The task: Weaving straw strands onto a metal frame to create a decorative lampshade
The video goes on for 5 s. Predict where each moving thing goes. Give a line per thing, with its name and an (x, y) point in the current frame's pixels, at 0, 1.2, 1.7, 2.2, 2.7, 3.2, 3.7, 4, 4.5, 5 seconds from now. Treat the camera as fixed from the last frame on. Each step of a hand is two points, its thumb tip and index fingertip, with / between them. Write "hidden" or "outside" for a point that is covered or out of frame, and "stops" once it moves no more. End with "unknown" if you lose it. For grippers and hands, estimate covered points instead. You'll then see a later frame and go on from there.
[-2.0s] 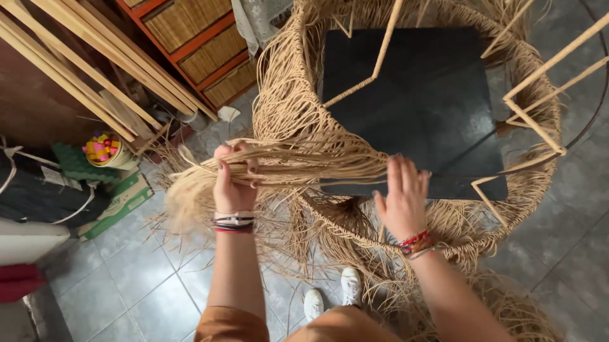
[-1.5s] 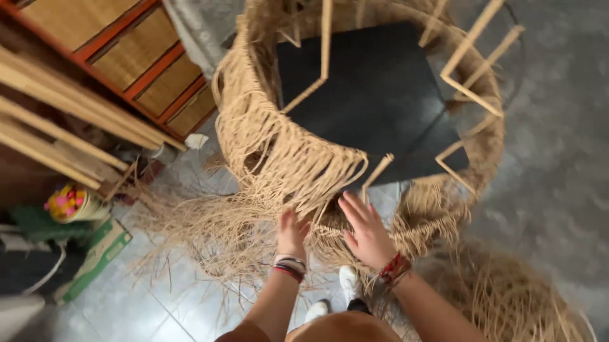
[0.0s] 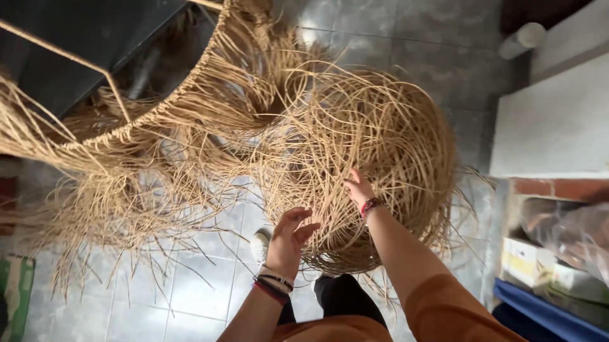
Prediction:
long straw strand: hidden outside (398, 334) (403, 319) (424, 322) (384, 338) (404, 325) (435, 327) (402, 340) outside
left hand: (297, 217)/(303, 211) outside (357, 285)/(376, 316) (392, 288)/(415, 281) outside (383, 299)/(395, 307) outside outside outside (371, 315)/outside
right hand: (350, 188)/(345, 176) (474, 289)/(466, 307) outside outside (455, 296)/(427, 307) (395, 340)/outside (437, 281)/(408, 275) (434, 314)/(408, 327) (467, 307)/(418, 279) outside

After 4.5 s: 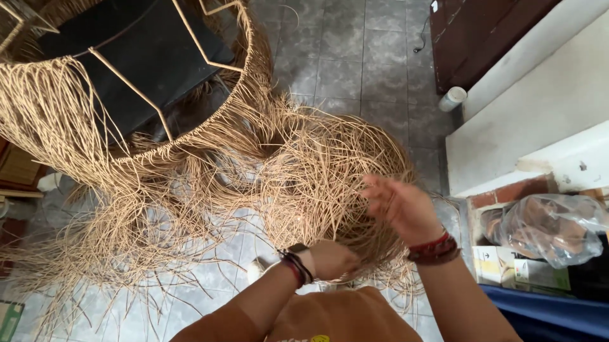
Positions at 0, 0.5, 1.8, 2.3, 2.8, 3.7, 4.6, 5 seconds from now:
long straw strand: (366, 233) (350, 215) (383, 183) (377, 202) (369, 207) (373, 198) (360, 202) (361, 220)
left hand: (349, 268)/(346, 271) (343, 202)/(347, 215) (362, 240)/(368, 230) (375, 198)/(376, 212) (358, 198)/(368, 208) (367, 203)/(377, 190) (333, 175)/(335, 172) (351, 188)/(365, 189)
right hand: (390, 178)/(367, 177) (365, 219)/(344, 226) (381, 185)/(370, 196) (375, 213)/(368, 226) (378, 205)/(362, 209) (379, 204)/(373, 201) (384, 220)/(377, 224) (368, 231)/(362, 232)

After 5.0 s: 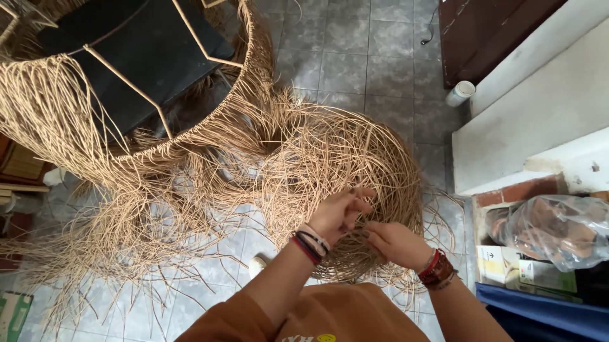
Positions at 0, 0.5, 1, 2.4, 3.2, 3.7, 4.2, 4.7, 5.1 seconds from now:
long straw strand: (362, 222) (372, 198) (345, 212) (178, 269) (101, 270) (96, 238) (72, 129) (45, 95) (83, 93)
left hand: (351, 190)/(366, 191) (367, 241)/(371, 232) (342, 198)/(359, 192) (142, 297)/(154, 273) (105, 294)/(68, 253) (97, 253)/(55, 222) (51, 160)/(59, 155) (11, 117)/(21, 115) (83, 105)/(60, 85)
right hand: (368, 234)/(362, 234) (369, 185)/(352, 190) (348, 229)/(355, 258) (210, 269)/(211, 263) (128, 263)/(131, 258) (117, 226)/(117, 224) (110, 107)/(92, 109) (82, 81)/(79, 85) (95, 96)/(104, 99)

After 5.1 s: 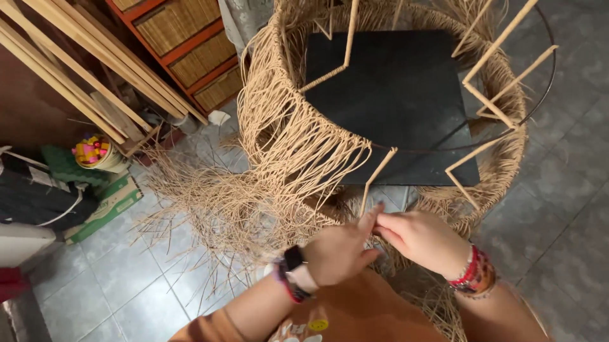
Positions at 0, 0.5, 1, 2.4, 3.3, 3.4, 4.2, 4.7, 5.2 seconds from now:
long straw strand: (375, 224) (367, 216) (364, 217) (364, 143) (371, 168) (378, 174) (393, 164) (376, 171) (369, 172)
left hand: (372, 244)/(366, 209) (380, 231)/(367, 194) (352, 227)/(342, 196) (370, 176)/(365, 161) (376, 183)/(376, 188) (378, 198)/(379, 200) (386, 157)/(386, 154) (376, 191)/(372, 190) (368, 204)/(370, 195)
right hand: (382, 232)/(383, 234) (381, 223)/(368, 212) (391, 214)/(375, 209) (383, 142)/(385, 146) (389, 167)/(388, 145) (386, 182)/(377, 172) (393, 180)/(396, 179) (384, 181)/(379, 183) (377, 171)/(374, 173)

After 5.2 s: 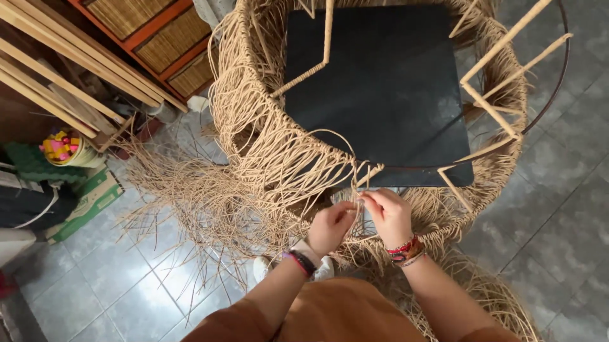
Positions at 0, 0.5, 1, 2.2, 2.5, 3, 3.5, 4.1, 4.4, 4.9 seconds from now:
left hand: (354, 222)/(357, 211) (360, 258)/(355, 263) (364, 270)/(358, 276) (369, 270)/(376, 279) (361, 279)/(353, 279) (367, 230)/(369, 239) (361, 238)/(369, 239) (360, 213)/(362, 220) (359, 216)/(362, 214) (344, 187)/(356, 173)
right hand: (362, 194)/(359, 195) (360, 196)/(359, 194) (360, 195)/(356, 190) (359, 195)/(350, 190) (358, 197)/(350, 191) (351, 197)/(343, 193) (356, 197)/(345, 192) (355, 199)/(348, 192) (357, 198)/(346, 191) (361, 191)/(350, 205)

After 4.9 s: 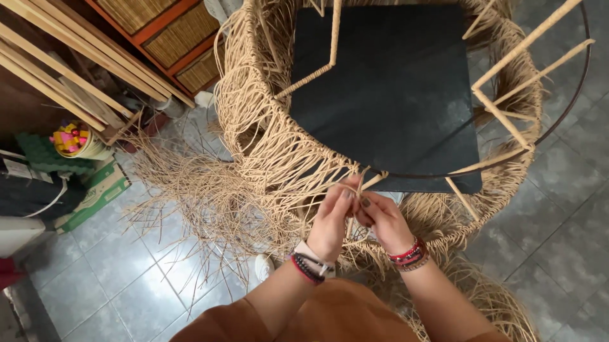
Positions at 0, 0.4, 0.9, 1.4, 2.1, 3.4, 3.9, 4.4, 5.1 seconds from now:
long straw strand: (354, 194) (360, 183) (362, 179) (354, 202) (336, 198) hidden hidden hidden hidden
left hand: (346, 193)/(358, 178) (333, 127)/(337, 154) (321, 96)/(328, 114) (348, 219)/(338, 241) (257, 249)/(273, 264) outside outside outside outside
right hand: (363, 197)/(351, 211) (370, 201)/(363, 199) (371, 214)/(360, 219) (345, 238)/(343, 228) (370, 178)/(367, 164) outside outside outside outside

